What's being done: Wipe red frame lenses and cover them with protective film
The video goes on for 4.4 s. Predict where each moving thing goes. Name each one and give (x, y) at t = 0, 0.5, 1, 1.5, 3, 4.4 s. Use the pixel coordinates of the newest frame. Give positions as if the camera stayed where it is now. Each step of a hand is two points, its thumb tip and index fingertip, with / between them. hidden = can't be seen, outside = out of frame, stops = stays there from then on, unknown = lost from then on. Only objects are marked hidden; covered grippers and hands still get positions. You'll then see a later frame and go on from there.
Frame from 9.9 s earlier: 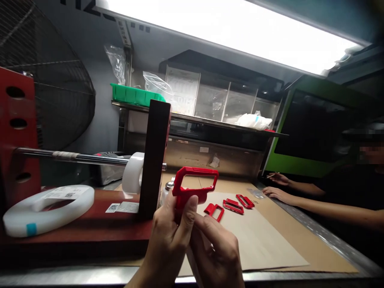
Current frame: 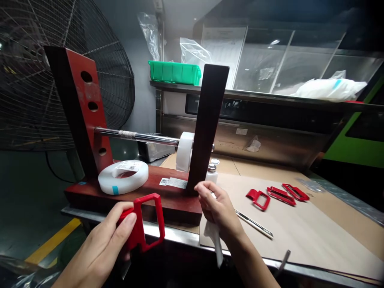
red plastic frame with clear lens: (144, 222) (155, 206) (175, 196) (181, 195) (180, 195) (178, 195)
white wiping cloth: (214, 238) (201, 221) (204, 244) (206, 224) (203, 226) hidden
left hand: (140, 213)/(143, 209) (153, 187)/(150, 201) (175, 176)/(167, 191) (190, 184)/(176, 190) (190, 182)/(174, 190) (184, 190)/(174, 191)
right hand: (199, 185)/(197, 192) (183, 173)/(187, 183) (182, 205)/(188, 218) (186, 214)/(192, 228) (185, 217)/(196, 233) (201, 212)/(189, 182)

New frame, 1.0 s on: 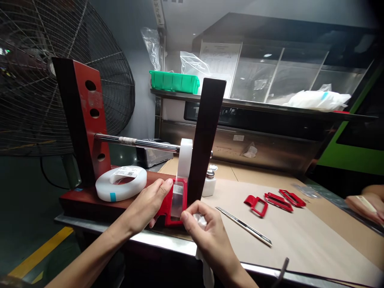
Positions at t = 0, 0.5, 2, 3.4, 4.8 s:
slim metal utility knife: (244, 226) (244, 226) (244, 226) (244, 226) (235, 214)
white wiping cloth: (204, 252) (205, 231) (203, 233) hidden (270, 243)
left hand: (175, 183)/(167, 198) (189, 191)/(175, 197) (189, 188)/(173, 196) (184, 196)/(174, 197) (182, 182)/(170, 198)
right hand: (182, 212)/(187, 225) (185, 221)/(191, 236) (184, 224)/(196, 240) (200, 218)/(189, 188) (240, 216)/(240, 216)

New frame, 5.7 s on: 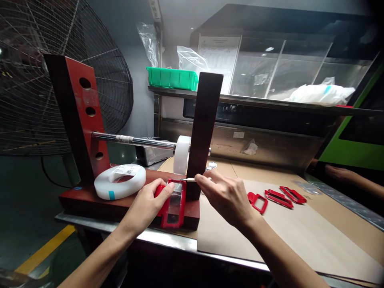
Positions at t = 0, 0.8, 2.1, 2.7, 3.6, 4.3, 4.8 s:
red plastic frame with clear lens: (172, 204) (168, 207) (189, 236) (174, 224) (160, 199) (161, 196) (166, 198)
slim metal utility knife: (198, 180) (201, 183) hidden (239, 220) stops
white wiping cloth: hidden hidden (243, 256) (223, 240) (202, 224) (200, 221) (200, 241)
left hand: (176, 181)/(165, 197) (173, 185)/(160, 201) (192, 241)/(184, 232) (161, 206)/(163, 195) (155, 188)/(154, 185) (155, 187)/(155, 183) (157, 185)/(159, 184)
right hand: (205, 180)/(200, 181) (211, 185)/(206, 187) (202, 238)/(200, 243) (188, 252)/(187, 261) (177, 178)/(180, 186) (179, 177)/(181, 184) (179, 194)/(185, 204)

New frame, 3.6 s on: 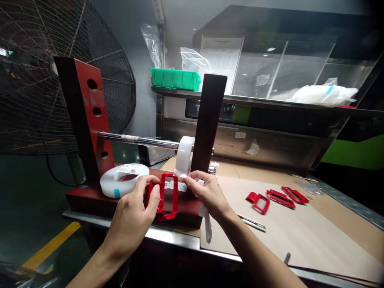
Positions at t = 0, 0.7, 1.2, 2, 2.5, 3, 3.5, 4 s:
red plastic frame with clear lens: (166, 197) (166, 194) (171, 196) (179, 197) stops
white wiping cloth: (206, 221) (204, 218) (205, 237) (213, 257) (212, 257) (216, 246) (199, 235) (197, 233)
left hand: (160, 186)/(159, 183) (160, 184)/(160, 181) (162, 183)/(164, 182) (184, 188)/(172, 183) (183, 189)/(171, 183) (182, 189)/(170, 184) (181, 190)/(170, 185) (176, 185)/(169, 185)
right hand: (182, 176)/(184, 184) (183, 175)/(185, 183) (184, 192)/(189, 202) (186, 220)/(194, 233) (184, 220)/(192, 234) (192, 215)/(198, 229) (186, 229)/(174, 221) (192, 230)/(181, 220)

